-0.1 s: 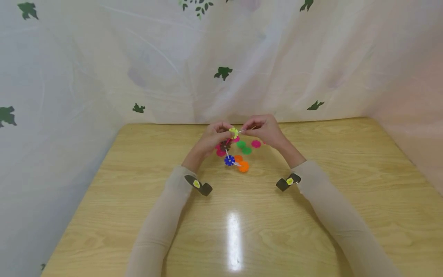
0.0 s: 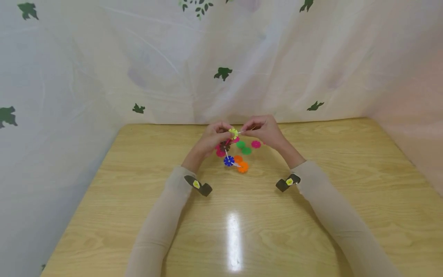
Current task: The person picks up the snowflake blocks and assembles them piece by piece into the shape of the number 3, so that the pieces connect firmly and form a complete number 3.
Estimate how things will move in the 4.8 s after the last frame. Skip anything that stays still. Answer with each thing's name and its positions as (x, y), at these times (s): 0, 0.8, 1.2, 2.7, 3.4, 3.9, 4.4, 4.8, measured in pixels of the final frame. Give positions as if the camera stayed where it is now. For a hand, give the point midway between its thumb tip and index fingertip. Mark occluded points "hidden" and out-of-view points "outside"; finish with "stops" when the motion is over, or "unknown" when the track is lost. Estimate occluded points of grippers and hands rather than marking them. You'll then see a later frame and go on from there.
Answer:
multicolored snowflake block chain: (226, 148) (225, 149) (224, 149) (216, 148) (217, 145) (219, 146) stops
white snowflake block: (242, 132) (241, 133) (239, 133) (234, 133) stops
orange snowflake block: (238, 159) (238, 159) (238, 159) (237, 160) (248, 155) (246, 127) (244, 127) (242, 128)
right hand: (242, 131) (240, 132) (242, 132) (239, 161) (248, 155) (246, 126) stops

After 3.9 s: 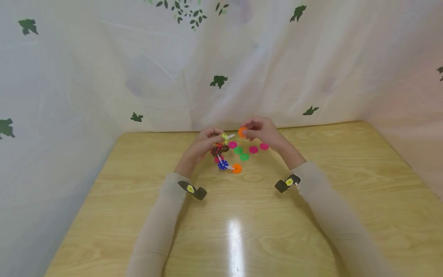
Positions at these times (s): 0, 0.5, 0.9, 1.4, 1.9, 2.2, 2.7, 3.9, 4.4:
multicolored snowflake block chain: (216, 152) (218, 152) (219, 153) (220, 154) (224, 155) (225, 155) (226, 156) (231, 166) (232, 167)
white snowflake block: (231, 136) (232, 136) (230, 137) (231, 138) (233, 138) (233, 137) (234, 138) (229, 150) (229, 149)
orange snowflake block: (242, 132) (240, 133) (239, 133) (238, 133) (237, 132) (239, 132) (237, 132) (231, 143) (230, 142)
left hand: (225, 138) (225, 138) (229, 139) (232, 138) (233, 138) (233, 138) (234, 139) (231, 145) (230, 144)
right hand: (243, 131) (242, 131) (240, 133) (240, 131) (240, 131) (240, 131) (240, 132) (252, 134) (264, 144)

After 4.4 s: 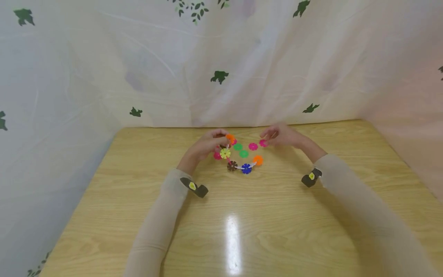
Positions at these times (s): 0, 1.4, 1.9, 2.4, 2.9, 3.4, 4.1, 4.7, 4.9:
pink snowflake block: (264, 143) (266, 144) (257, 138) (242, 135) (238, 135) stops
right hand: (264, 141) (266, 145) (257, 138) (244, 134) (240, 135) stops

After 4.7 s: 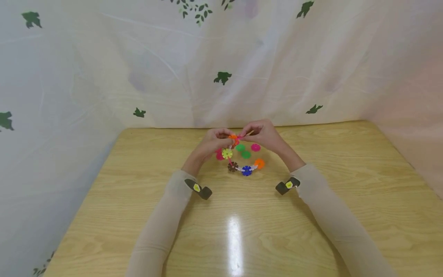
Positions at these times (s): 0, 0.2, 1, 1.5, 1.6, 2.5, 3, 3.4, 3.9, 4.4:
multicolored snowflake block chain: (232, 165) (232, 165) (231, 163) (230, 163) (230, 163) (225, 162) (224, 160) stops
pink snowflake block: (255, 147) (255, 147) (255, 147) (255, 147) (256, 146) (254, 138) (247, 134) (246, 136) stops
right hand: (242, 138) (241, 138) (257, 144) (257, 147) (257, 148) (253, 137) (250, 133) (248, 134) stops

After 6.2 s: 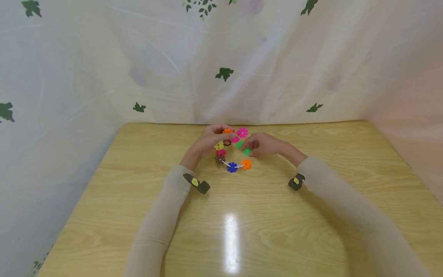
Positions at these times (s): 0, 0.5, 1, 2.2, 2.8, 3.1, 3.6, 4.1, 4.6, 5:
orange snowflake block: (228, 131) (227, 131) (225, 130) (223, 134) (224, 134) (224, 134) (225, 135) (223, 138) (223, 141) (223, 143)
green snowflake block: (247, 152) (250, 150) (250, 140) (250, 133) (250, 132) (250, 132) (248, 133) (245, 135) stops
right hand: (246, 153) (249, 151) (251, 138) (252, 133) (251, 132) (250, 132) (248, 133) (247, 135) stops

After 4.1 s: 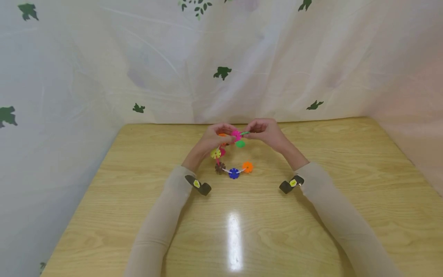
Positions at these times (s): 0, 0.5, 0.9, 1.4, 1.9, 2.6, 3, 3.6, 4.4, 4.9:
multicolored snowflake block chain: (219, 163) (218, 165) (217, 165) (215, 164) (214, 164) (209, 163) stops
orange snowflake block: (222, 138) (222, 141) (223, 142) (222, 144) (222, 145) (217, 145) (216, 144) (217, 145) hidden hidden
green snowflake block: (244, 134) (243, 135) (243, 136) (242, 137) (241, 138) (236, 138) stops
right hand: (246, 134) (244, 136) (244, 137) (244, 137) (243, 138) (244, 138) (243, 140) (241, 143) stops

